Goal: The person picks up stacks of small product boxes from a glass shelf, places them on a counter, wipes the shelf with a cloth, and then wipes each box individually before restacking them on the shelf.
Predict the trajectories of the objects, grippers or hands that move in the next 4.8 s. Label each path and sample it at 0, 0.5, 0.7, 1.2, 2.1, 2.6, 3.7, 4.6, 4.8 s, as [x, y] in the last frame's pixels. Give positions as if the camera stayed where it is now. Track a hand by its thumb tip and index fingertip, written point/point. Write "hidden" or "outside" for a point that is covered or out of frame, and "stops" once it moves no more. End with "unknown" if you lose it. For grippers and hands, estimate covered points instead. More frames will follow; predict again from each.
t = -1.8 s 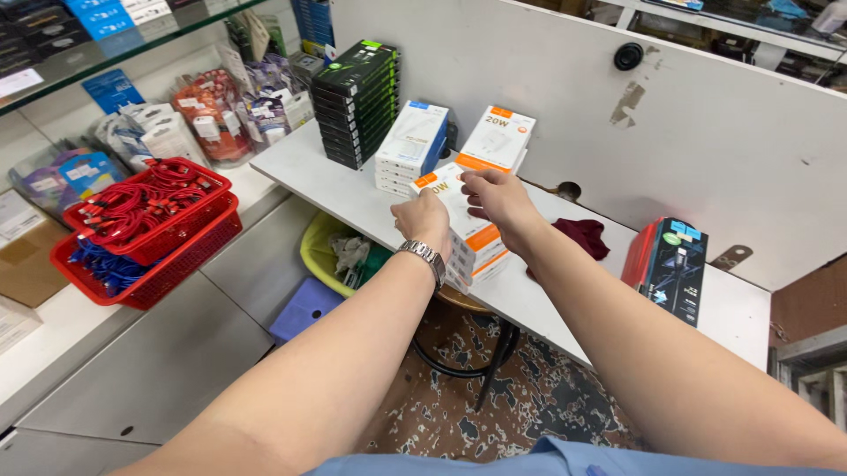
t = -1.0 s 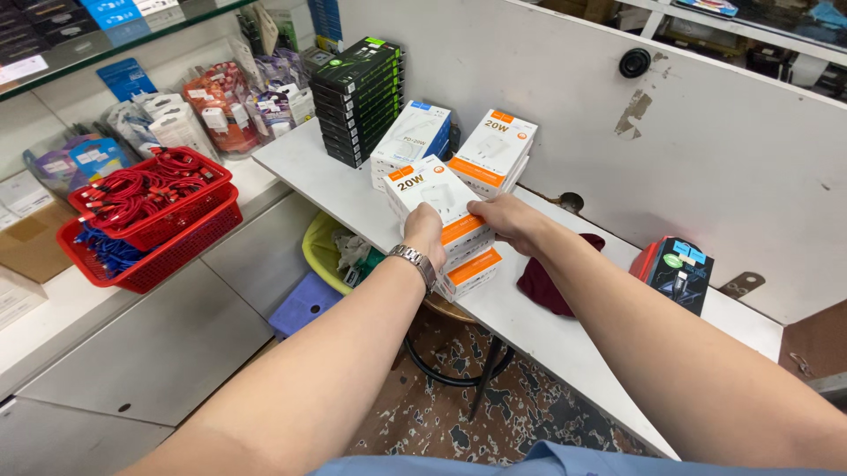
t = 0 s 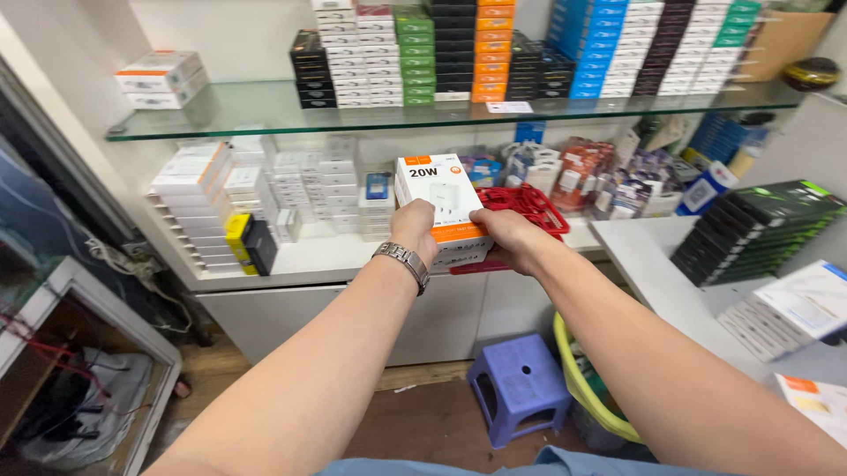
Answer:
pair of white and orange 20W charger boxes: [439, 205] [306, 133] [265, 112] [213, 55] [155, 41] [147, 41] [138, 40] [130, 28] [130, 28]
left hand: [432, 205]/[428, 201] [274, 130]/[283, 136] [232, 100]/[245, 113] [156, 24]/[165, 51] [94, 7]/[118, 34] [78, 12]/[94, 70] [95, 18]/[98, 70] [231, 67]/[231, 67] [257, 80]/[254, 76]
right hand: [474, 214]/[467, 227] [317, 139]/[323, 146] [276, 110]/[281, 124] [214, 39]/[223, 69] [137, 6]/[159, 44] [128, 9]/[131, 34] [131, 16]/[142, 32] [237, 60]/[234, 58] [264, 70]/[259, 67]

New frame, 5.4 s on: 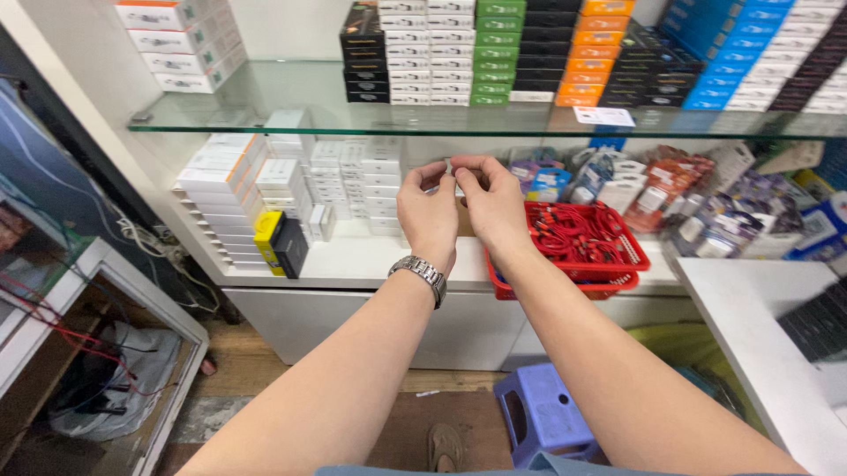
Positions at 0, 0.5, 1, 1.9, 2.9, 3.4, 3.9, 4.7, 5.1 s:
pair of white and orange 20W charger boxes: hidden outside outside outside [787, 444] [486, 314] [251, 174] outside outside
left hand: [449, 177]/[444, 167] [681, 261]/[674, 248] outside outside [647, 345]/[632, 349] [419, 273]/[403, 279] [220, 165]/[228, 182] outside outside
right hand: [461, 173]/[453, 166] [711, 265]/[695, 252] outside outside [785, 400]/[722, 391] [495, 253]/[471, 265] [298, 149]/[298, 153] outside outside

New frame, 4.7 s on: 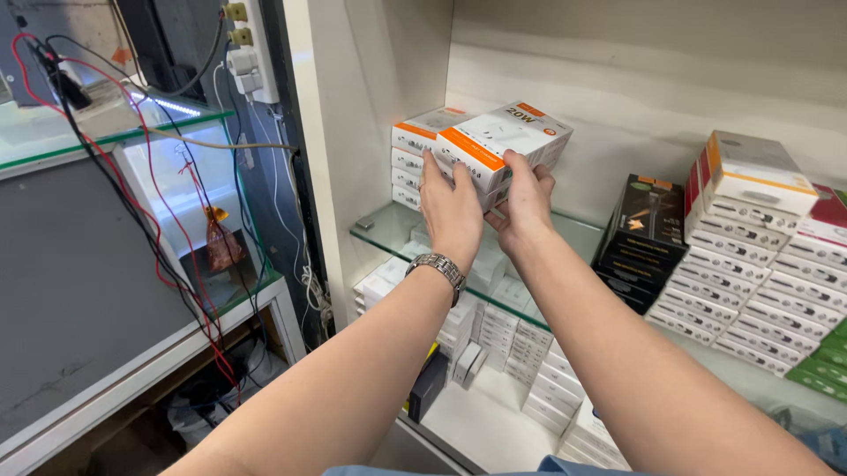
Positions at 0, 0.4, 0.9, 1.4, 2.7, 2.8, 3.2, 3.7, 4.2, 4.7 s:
pair of white and orange 20W charger boxes: [503, 149] [440, 95] [419, 94] [413, 94] [416, 145] stops
left hand: [459, 164]/[425, 151] [425, 123]/[399, 118] [428, 135]/[403, 119] [427, 148]/[397, 127] [535, 300]/[531, 296] [552, 319]/[548, 316] [680, 436]/[677, 427] outside unknown
right hand: [509, 155]/[536, 162] [457, 106]/[480, 119] [438, 106]/[449, 114] [450, 112]/[446, 126] [553, 301]/[545, 289] [573, 322]/[565, 307] [708, 451]/[695, 423] outside unknown

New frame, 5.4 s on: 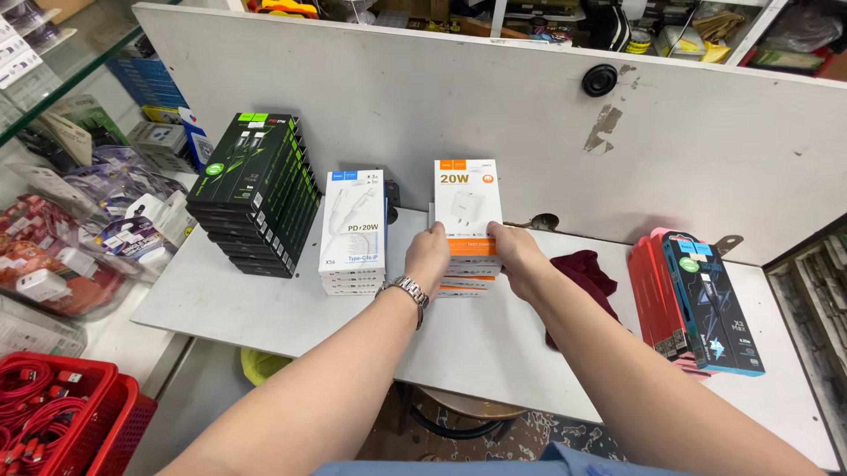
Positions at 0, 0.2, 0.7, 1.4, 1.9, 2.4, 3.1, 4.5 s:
pair of white and orange 20W charger boxes: [467, 208] [463, 203] [458, 207] [362, 399] outside hidden hidden hidden
left hand: [438, 224]/[445, 239] [434, 218]/[439, 236] [425, 232]/[433, 244] [310, 454]/[321, 435] outside unknown
right hand: [492, 225]/[484, 239] [492, 217]/[483, 233] [497, 217]/[487, 224] [406, 374]/[377, 368] outside unknown

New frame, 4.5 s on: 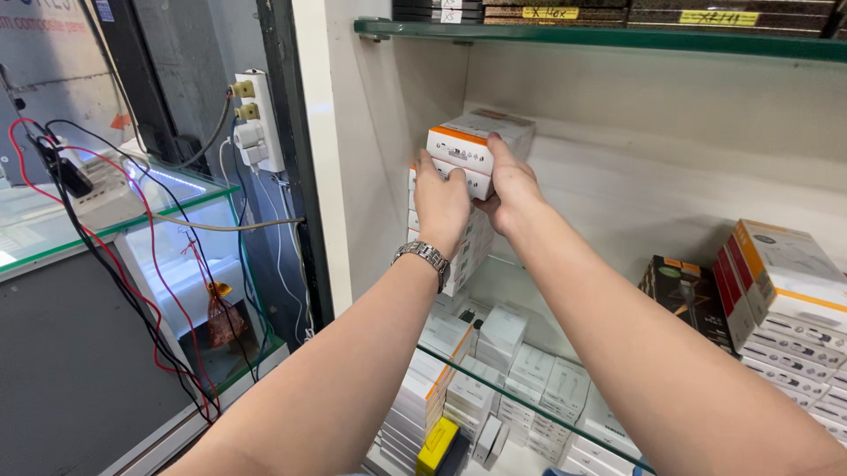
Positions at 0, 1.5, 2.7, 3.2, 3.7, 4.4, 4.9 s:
pair of white and orange 20W charger boxes: [479, 149] [446, 137] stops
left hand: [454, 172]/[421, 149] [496, 273]/[502, 265] unknown
right hand: [494, 132]/[477, 143] [537, 253]/[526, 248] unknown

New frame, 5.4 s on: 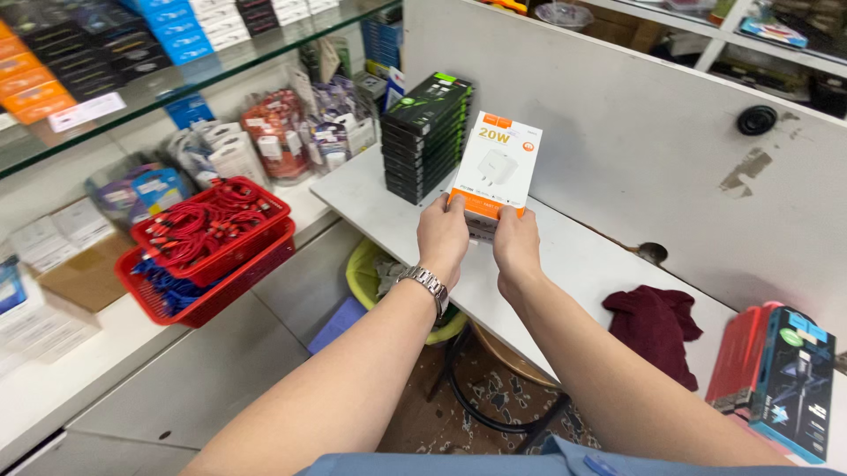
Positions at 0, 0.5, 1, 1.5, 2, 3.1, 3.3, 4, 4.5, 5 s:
pair of white and orange 20W charger boxes: [496, 169] [289, 221] [4, 312] outside outside hidden hidden hidden hidden hidden
left hand: [457, 198]/[462, 199] [254, 277]/[261, 267] outside/[9, 376] outside outside unknown
right hand: [508, 210]/[508, 211] [332, 252]/[340, 244] [98, 321]/[113, 315] outside outside unknown

